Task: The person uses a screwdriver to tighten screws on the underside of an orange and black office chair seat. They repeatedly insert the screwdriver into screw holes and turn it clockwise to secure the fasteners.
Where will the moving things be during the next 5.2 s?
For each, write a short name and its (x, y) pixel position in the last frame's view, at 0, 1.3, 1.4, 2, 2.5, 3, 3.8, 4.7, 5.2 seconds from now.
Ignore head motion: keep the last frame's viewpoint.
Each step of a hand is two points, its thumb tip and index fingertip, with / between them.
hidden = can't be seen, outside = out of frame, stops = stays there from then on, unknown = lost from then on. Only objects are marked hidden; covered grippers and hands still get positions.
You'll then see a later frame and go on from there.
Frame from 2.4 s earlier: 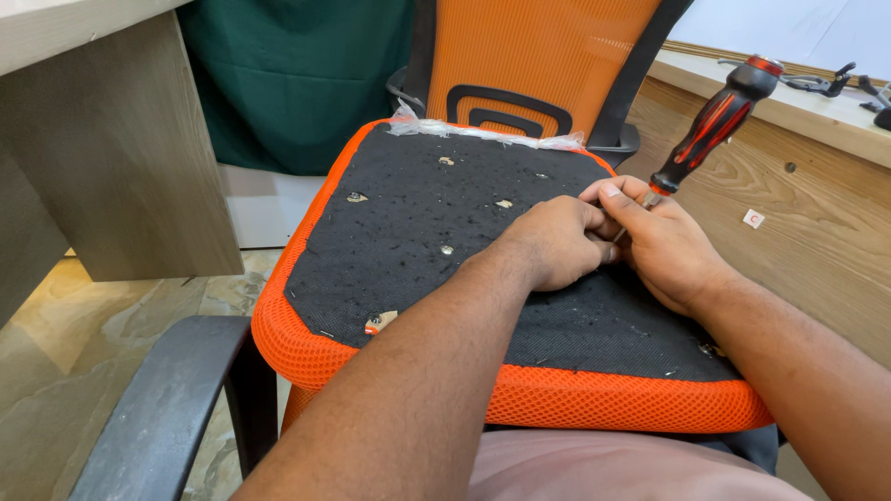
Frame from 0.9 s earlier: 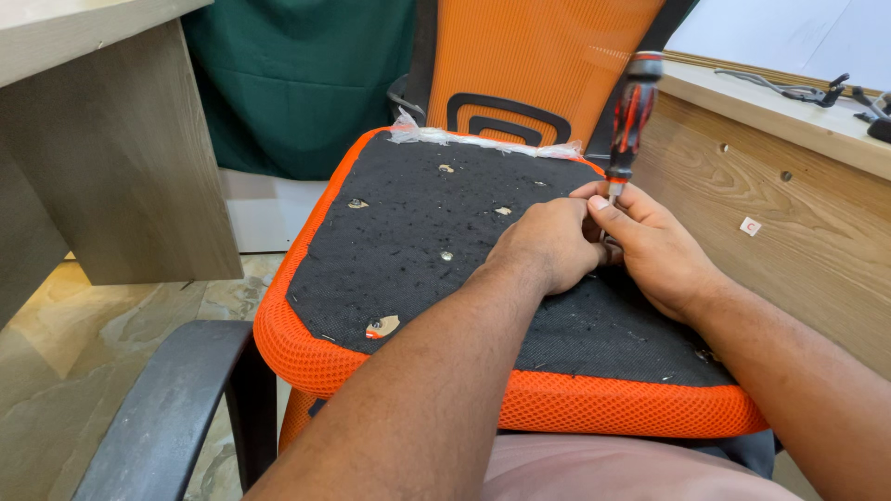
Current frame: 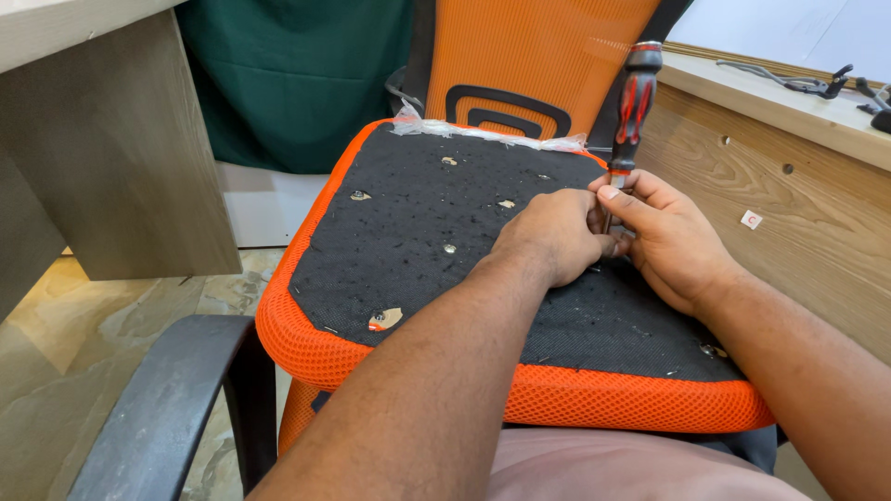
red and black screwdriver: (628, 136) (637, 135) (633, 135) (636, 133) (632, 136) (654, 144) (663, 151) (661, 144) (654, 140)
orange and black chair seat cushion: (480, 262) (480, 262) (480, 262) (480, 262) (480, 262) (480, 262) (480, 262) (507, 262) (519, 262)
left hand: (613, 252)/(589, 240) (619, 253)/(599, 236) (623, 251)/(609, 223) (627, 256)/(611, 234) (615, 274)/(594, 257) (554, 246)/(543, 251) (534, 242)/(526, 248) (426, 211)/(422, 209) (424, 212)/(416, 216)
right hand: (608, 188)/(597, 190) (613, 196)/(600, 198) (610, 194)/(597, 199) (614, 196)/(601, 201) (615, 193)/(607, 195) (612, 206)/(623, 206) (617, 213)/(609, 214) (619, 212)/(617, 208) (626, 207)/(622, 204)

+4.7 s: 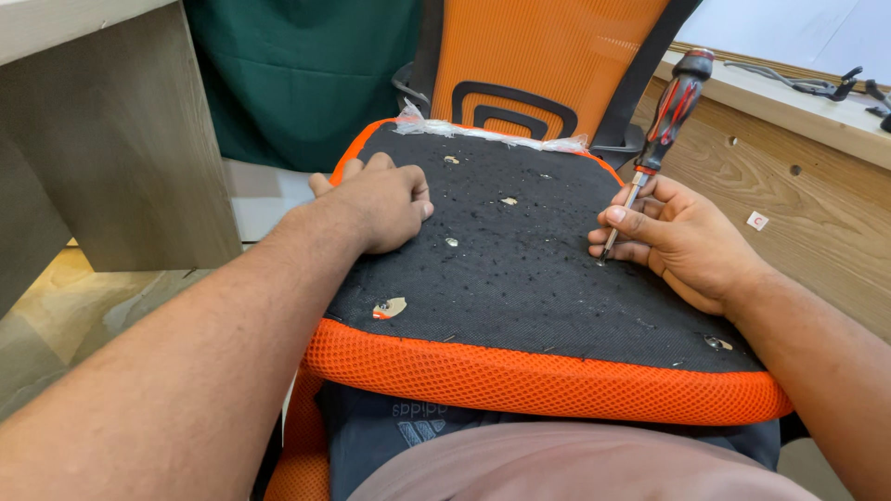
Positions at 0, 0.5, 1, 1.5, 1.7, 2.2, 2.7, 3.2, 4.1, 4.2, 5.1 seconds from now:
red and black screwdriver: (660, 142) (653, 138) (654, 119) (588, 120) (590, 120) (619, 124) (620, 122) (562, 99) (587, 113) (587, 115) (600, 109)
orange and black chair seat cushion: (508, 262) (520, 262) (537, 255) (523, 261) (524, 263) (543, 266) (546, 260) (550, 258) stops
left hand: (428, 212)/(424, 210) (426, 213)/(418, 217) (457, 214)/(447, 213) (478, 238)/(458, 217) (491, 252)/(457, 216) (463, 256)/(479, 234) (520, 243)/(514, 242) (529, 237)/(505, 209) (532, 245)/(521, 240) (535, 235)/(529, 228) (539, 224)/(538, 217)
right hand: (619, 211)/(618, 206) (627, 204)/(622, 202) (625, 190)/(623, 187) (559, 199)/(558, 193) (560, 204)/(559, 193) (579, 207)/(581, 201) (578, 203)/(578, 195) (536, 158)/(530, 164) (549, 187)/(548, 183) (549, 185)/(544, 187) (584, 135)/(571, 147)

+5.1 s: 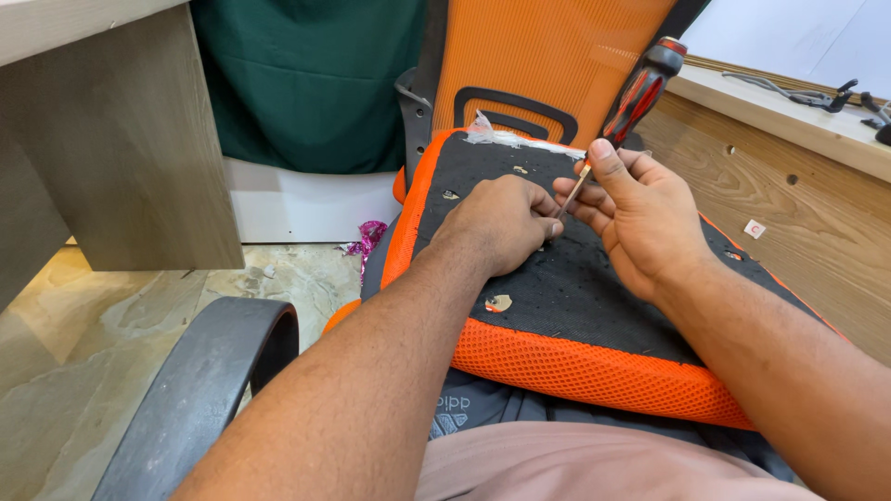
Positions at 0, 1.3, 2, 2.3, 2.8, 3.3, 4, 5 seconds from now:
red and black screwdriver: (622, 122) (627, 124) (612, 120) (634, 126) (623, 124) (622, 119) (628, 121) (602, 114)
left hand: (560, 231)/(558, 223) (565, 240)/(549, 243) (561, 232)/(559, 221) (565, 232)/(558, 228) (563, 224)/(557, 230) (572, 232)/(562, 221) (567, 220)/(562, 231) (567, 224)/(553, 223)
right hand: (607, 146)/(591, 157) (611, 149)/(591, 155) (609, 152)/(577, 152) (614, 152)/(602, 154) (613, 150)/(594, 152) (608, 152)/(580, 147) (615, 153)/(588, 147) (594, 162)/(577, 162)

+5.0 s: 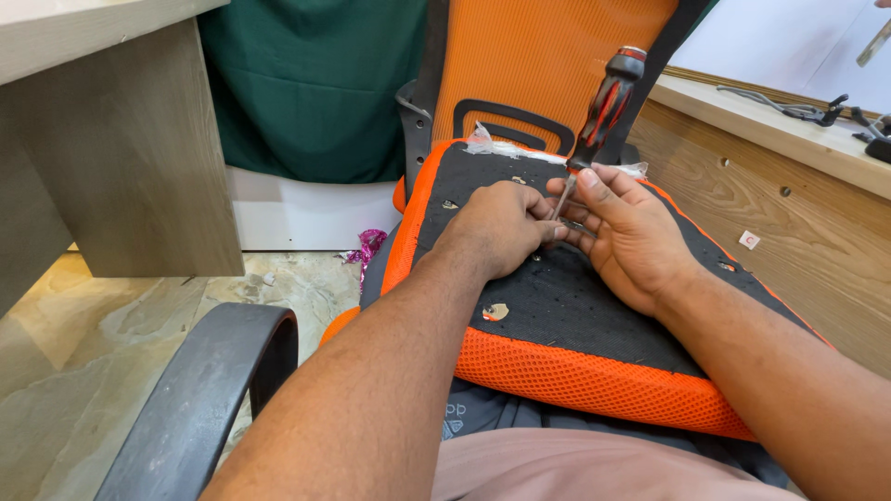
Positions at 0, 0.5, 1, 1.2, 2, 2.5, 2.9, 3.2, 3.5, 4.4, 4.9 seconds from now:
red and black screwdriver: (597, 128) (581, 126) (608, 133) (597, 132) (613, 128) (619, 133) (623, 134) (622, 132) (630, 130) (611, 120) (613, 118)
left hand: (565, 234)/(551, 233) (560, 237)/(539, 223) (560, 240)/(542, 237) (569, 233)/(561, 229) (563, 245)/(539, 238) (563, 235)/(555, 229) (568, 239)/(553, 237) (566, 237)/(556, 235) (570, 237)/(559, 224) (563, 242)/(535, 243) (559, 240)/(536, 239)
right hand: (590, 174)/(573, 174) (553, 206)/(546, 204) (563, 202)/(540, 193) (563, 199)/(536, 190) (565, 198)/(535, 189) (566, 197)/(537, 202) (566, 198)/(536, 199) (566, 200)/(535, 198) (564, 201)/(533, 202) stops

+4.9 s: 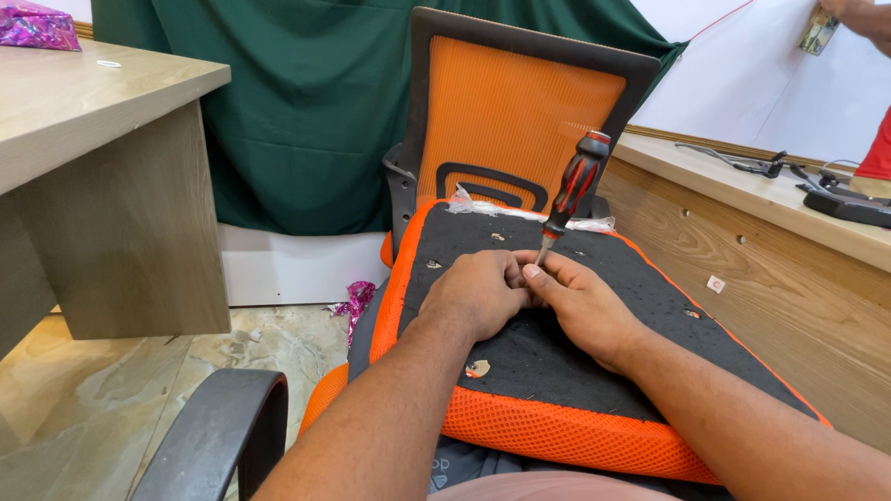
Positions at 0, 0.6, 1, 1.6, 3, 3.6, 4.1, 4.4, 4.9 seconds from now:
red and black screwdriver: (569, 193) (559, 194) (563, 195) (564, 197) (557, 197) (544, 199) (535, 192) (534, 192) (555, 199)
left hand: (530, 300)/(511, 299) (537, 284)/(532, 284) (535, 287)/(528, 281) (534, 290)/(529, 283) (532, 287)/(521, 291) (524, 296)/(507, 295) (522, 278)/(509, 282) (522, 275)/(520, 279) (525, 278)/(526, 277)
right hand: (531, 269)/(506, 262) (534, 264)/(508, 261) (536, 264)/(513, 258) (533, 266)/(505, 255) (533, 266)/(514, 260) (527, 258)/(502, 255) (520, 258)/(502, 255) (515, 252)/(494, 249) (527, 250)/(504, 249)

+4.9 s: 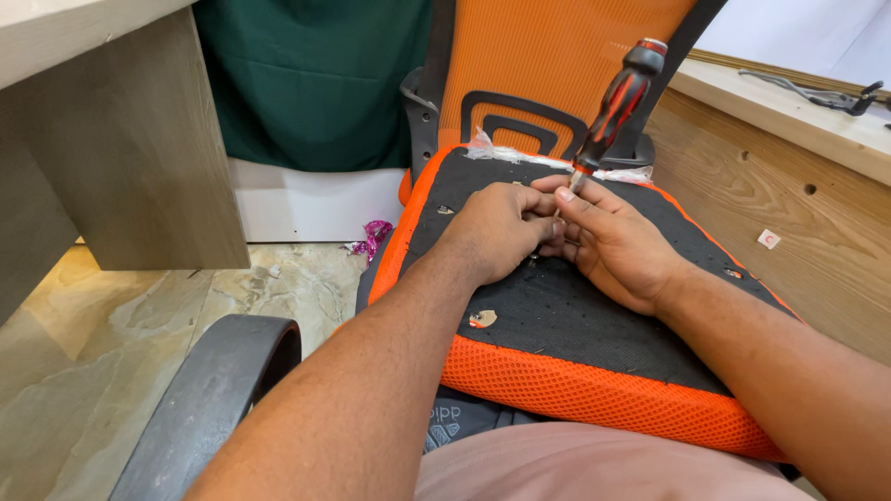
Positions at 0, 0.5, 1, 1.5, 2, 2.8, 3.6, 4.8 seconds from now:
red and black screwdriver: (606, 128) (561, 114) (599, 122) (597, 124) (585, 127) (603, 126) stops

